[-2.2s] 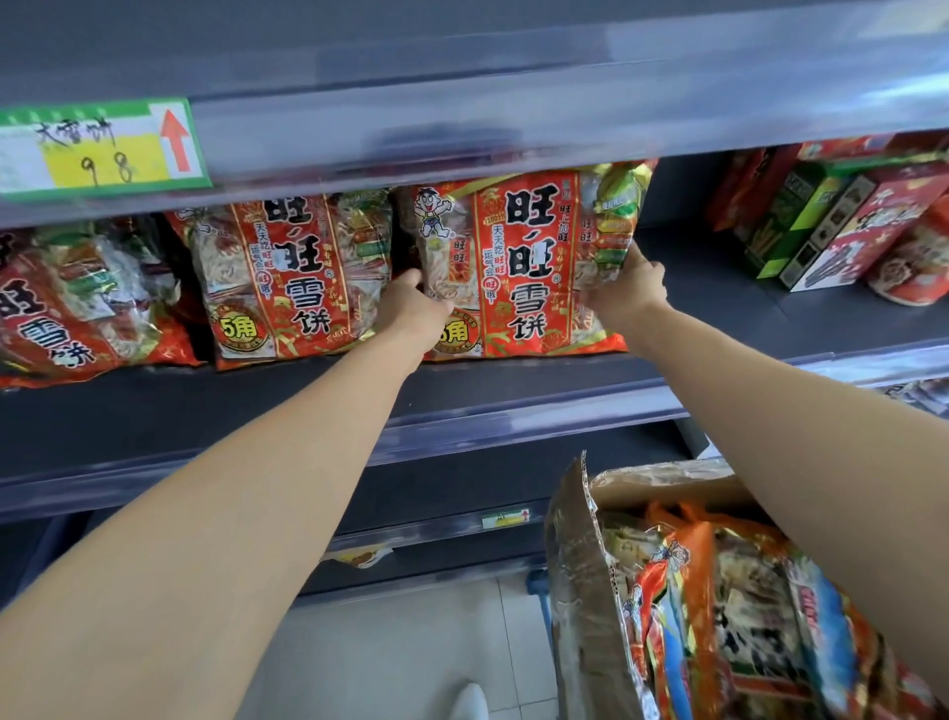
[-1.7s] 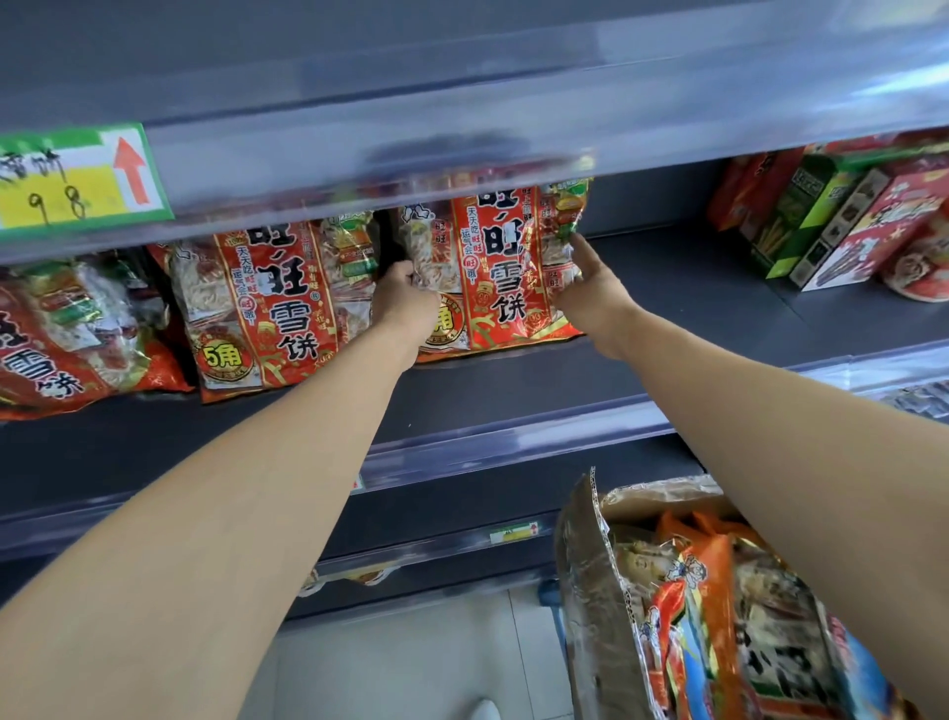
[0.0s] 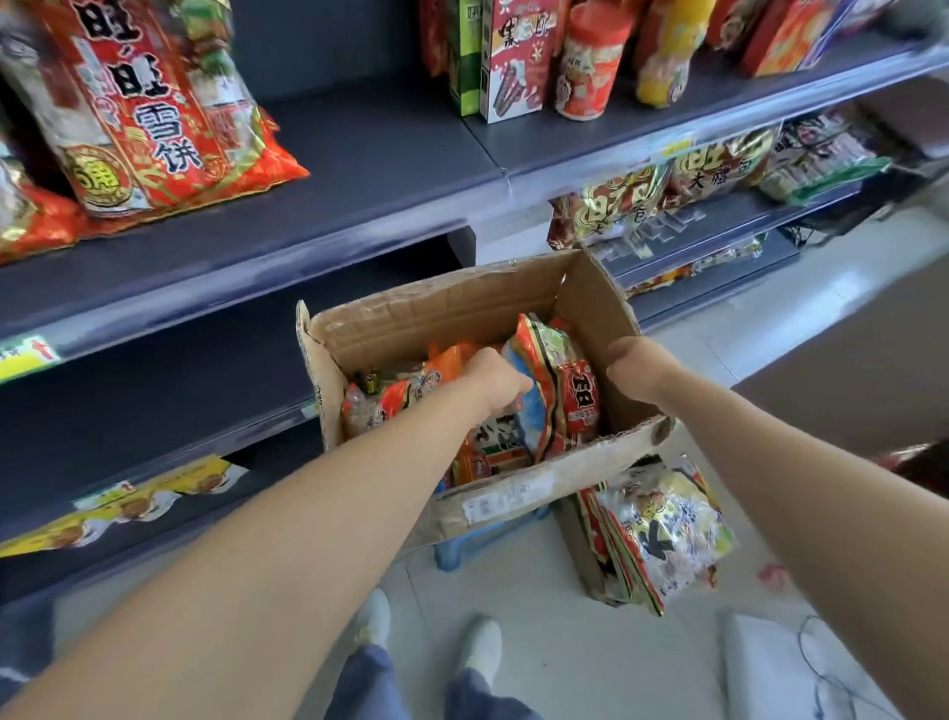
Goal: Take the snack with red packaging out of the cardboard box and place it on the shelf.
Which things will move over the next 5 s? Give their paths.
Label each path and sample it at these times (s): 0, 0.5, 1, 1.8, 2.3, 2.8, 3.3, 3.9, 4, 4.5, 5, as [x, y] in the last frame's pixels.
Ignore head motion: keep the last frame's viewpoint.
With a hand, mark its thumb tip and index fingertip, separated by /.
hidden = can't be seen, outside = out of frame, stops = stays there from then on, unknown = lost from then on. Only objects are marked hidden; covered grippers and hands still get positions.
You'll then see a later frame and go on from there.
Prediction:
red rice cracker bag: [558, 389] [552, 390] [486, 376] [430, 295] [409, 299] [317, 259] [266, 164] [363, 53] [364, 54] [365, 48] [357, 52]
left hand: [527, 383]/[511, 381] [541, 404]/[479, 381] [447, 341]/[462, 317] [366, 273]/[297, 227] [367, 305]/[359, 304] [271, 285]/[246, 243] [195, 213]/[178, 154] [296, 123]/[282, 97] [304, 123]/[270, 88] [326, 117]/[288, 83] [319, 107]/[284, 66]
right hand: [621, 368]/[612, 360] [611, 380]/[603, 378] [563, 362]/[574, 319] [492, 290]/[497, 272] [487, 275]/[499, 282] [377, 252]/[439, 219] [346, 144]/[425, 95] [415, 64]/[472, 23] [417, 76]/[471, 30] [424, 70]/[456, 11] [408, 57]/outside

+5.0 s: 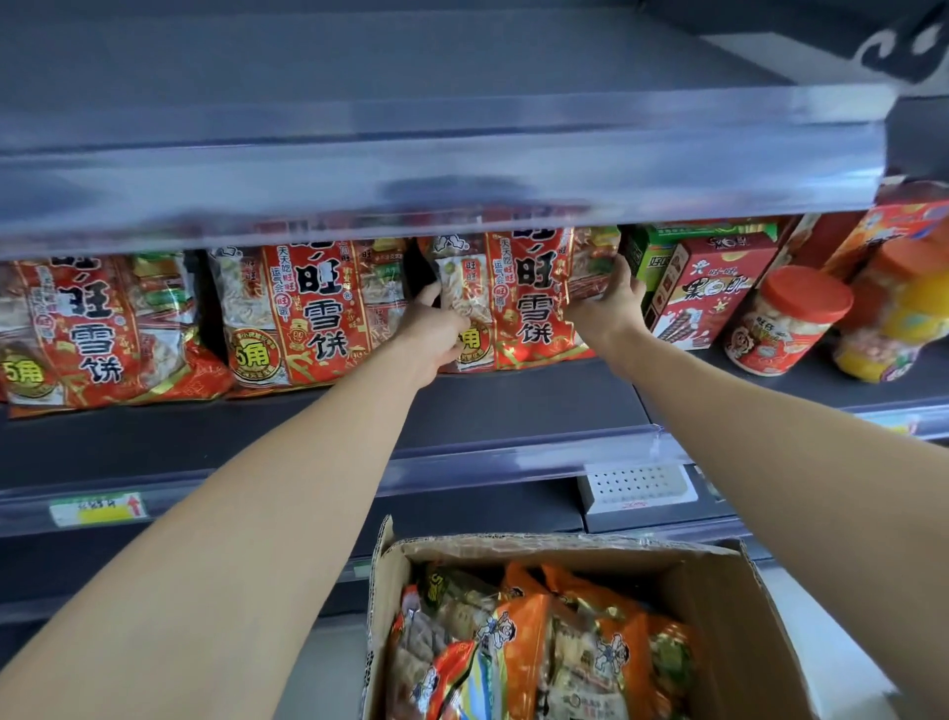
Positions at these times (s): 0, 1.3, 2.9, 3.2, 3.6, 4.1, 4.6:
red rice cracker bag: [442, 683] [442, 683] hidden [440, 719] [464, 701] [520, 612] [544, 497]
left hand: [467, 328]/[447, 280] [470, 351]/[475, 328] unknown
right hand: [574, 304]/[619, 250] [558, 369]/[549, 317] outside/[537, 695] outside/[503, 681] outside/[512, 705] [701, 558]/[610, 612] [625, 559]/[632, 532]

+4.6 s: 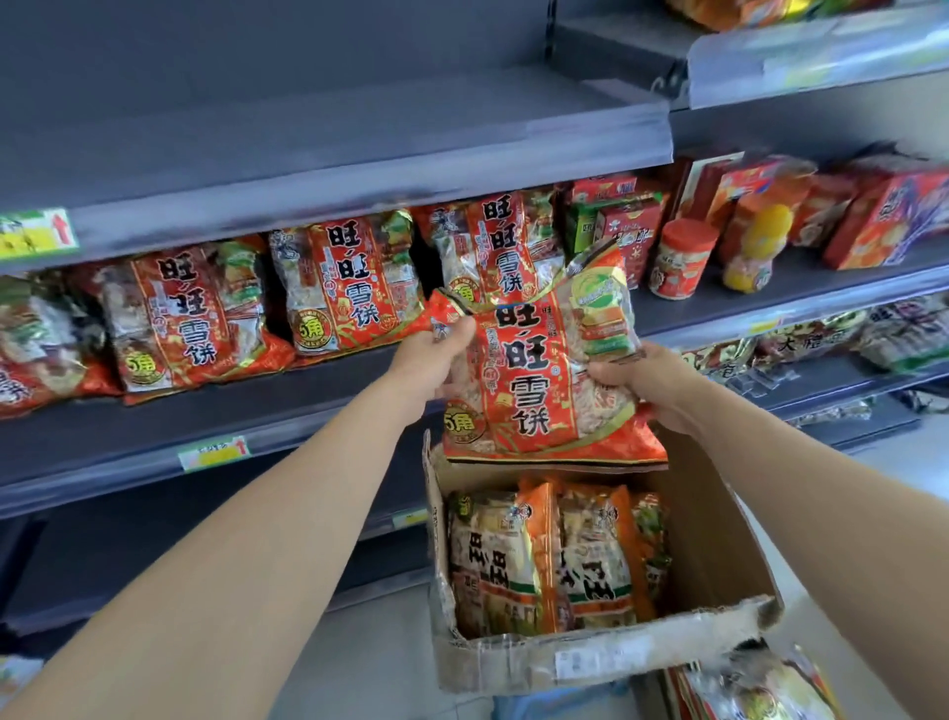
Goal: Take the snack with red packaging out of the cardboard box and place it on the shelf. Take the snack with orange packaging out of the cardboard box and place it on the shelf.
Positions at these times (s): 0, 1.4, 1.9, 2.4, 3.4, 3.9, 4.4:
red rice cracker bag: [534, 368] [501, 271] [490, 260] [487, 269] [488, 277] stops
left hand: [475, 325]/[462, 345] [468, 303]/[431, 283] [458, 277]/[434, 276] [453, 296]/[437, 294] [458, 338]/[463, 325] [502, 482]/[511, 482] [504, 520]/[507, 473]
right hand: [583, 374]/[587, 364] [539, 283]/[565, 248] [511, 289]/[543, 240] [515, 303]/[538, 258] [524, 335]/[515, 328] [557, 475]/[556, 473] [586, 539]/[585, 535]

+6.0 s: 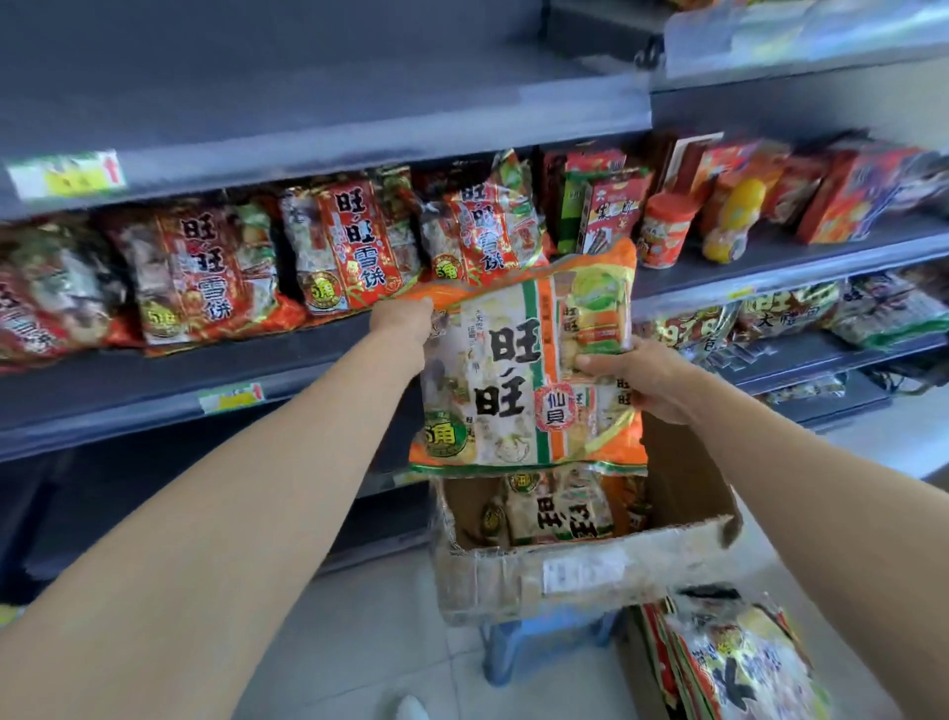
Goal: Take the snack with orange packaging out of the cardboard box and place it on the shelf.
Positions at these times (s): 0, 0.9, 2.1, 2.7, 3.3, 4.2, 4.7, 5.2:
orange rice cracker bag: [526, 371] [294, 473] [309, 474] [357, 403] [369, 377] [364, 354] [353, 369] [368, 387]
left hand: [434, 295]/[420, 307] [196, 509]/[192, 495] [251, 476]/[248, 456] [313, 431]/[308, 399] [325, 406]/[311, 372] [328, 383]/[317, 354] [332, 399]/[335, 389] [332, 432]/[346, 419]
right hand: [570, 364]/[575, 358] [289, 462]/[302, 460] [339, 463]/[348, 448] [388, 408]/[395, 393] [397, 383]/[408, 369] [394, 372]/[402, 346] [372, 394]/[372, 379] [361, 423]/[364, 413]

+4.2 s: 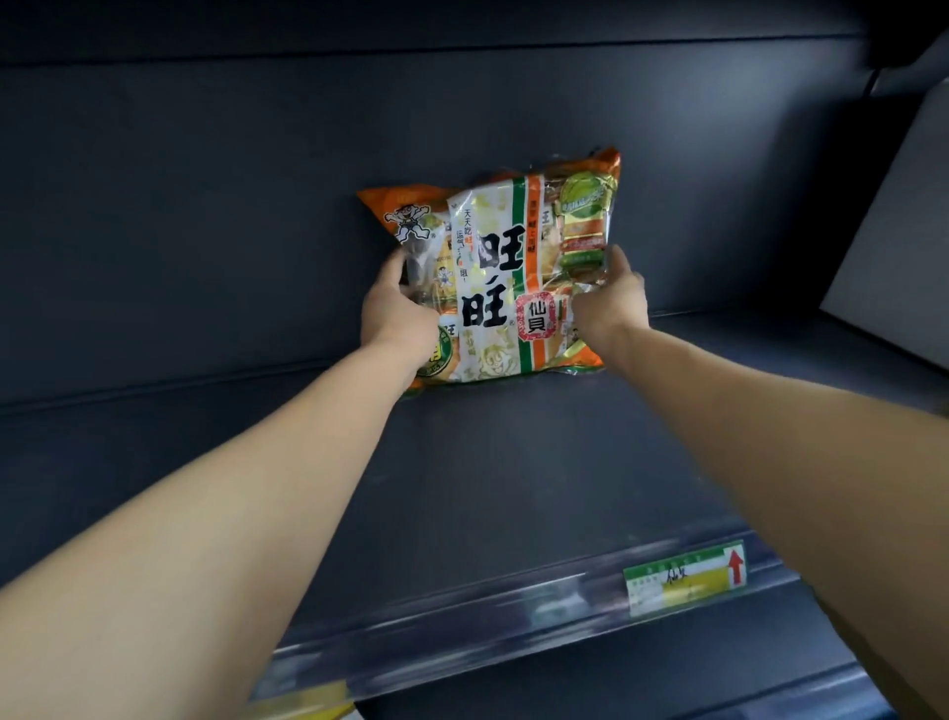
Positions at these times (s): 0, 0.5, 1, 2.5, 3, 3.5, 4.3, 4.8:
orange rice cracker bag: [501, 275] [499, 272] [529, 324] stops
left hand: [425, 317]/[406, 242] [457, 317]/[467, 287] [624, 250]/[681, 197] unknown
right hand: [582, 304]/[596, 249] [558, 326]/[554, 289] [735, 256]/[701, 239] unknown

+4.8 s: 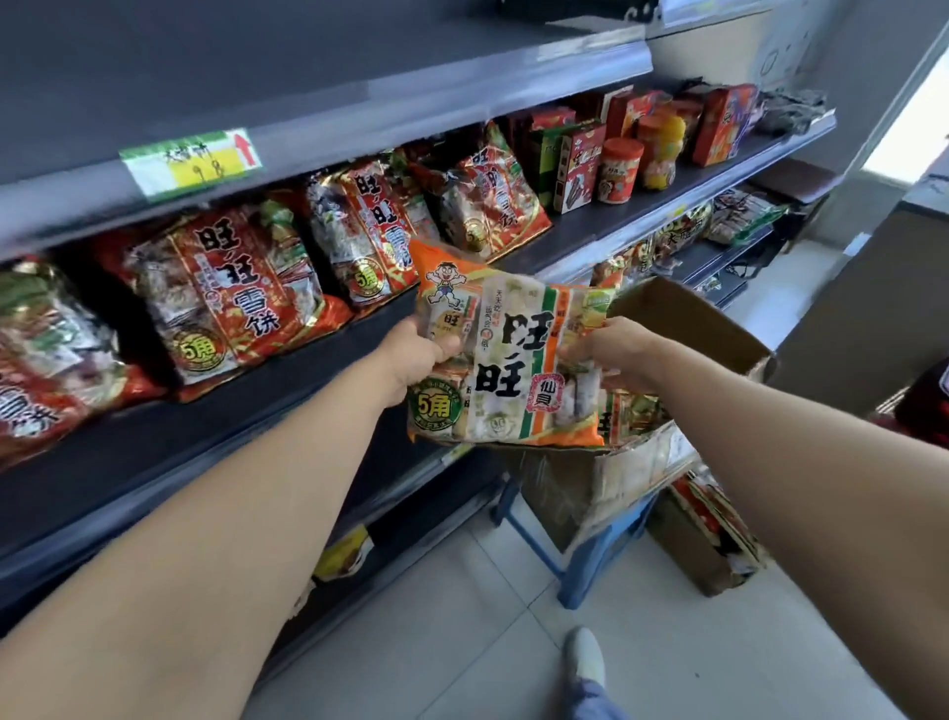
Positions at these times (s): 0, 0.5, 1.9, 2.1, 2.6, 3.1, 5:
orange rice cracker bag: [512, 356] [427, 465] [384, 387] stops
orange rice cracker bag: [630, 419] [630, 419] hidden hidden hidden hidden [592, 429]
left hand: [459, 340]/[451, 325] [379, 476]/[367, 464] [369, 419]/[348, 409] [363, 415]/[346, 406] [368, 420]/[353, 413] [399, 429]/[399, 418] [567, 411]/[551, 412]
right hand: [556, 357]/[564, 351] [473, 433]/[486, 436] [418, 395]/[425, 368] [416, 392]/[419, 363] [420, 402]/[421, 382] [421, 418]/[418, 399] [626, 409]/[629, 412]

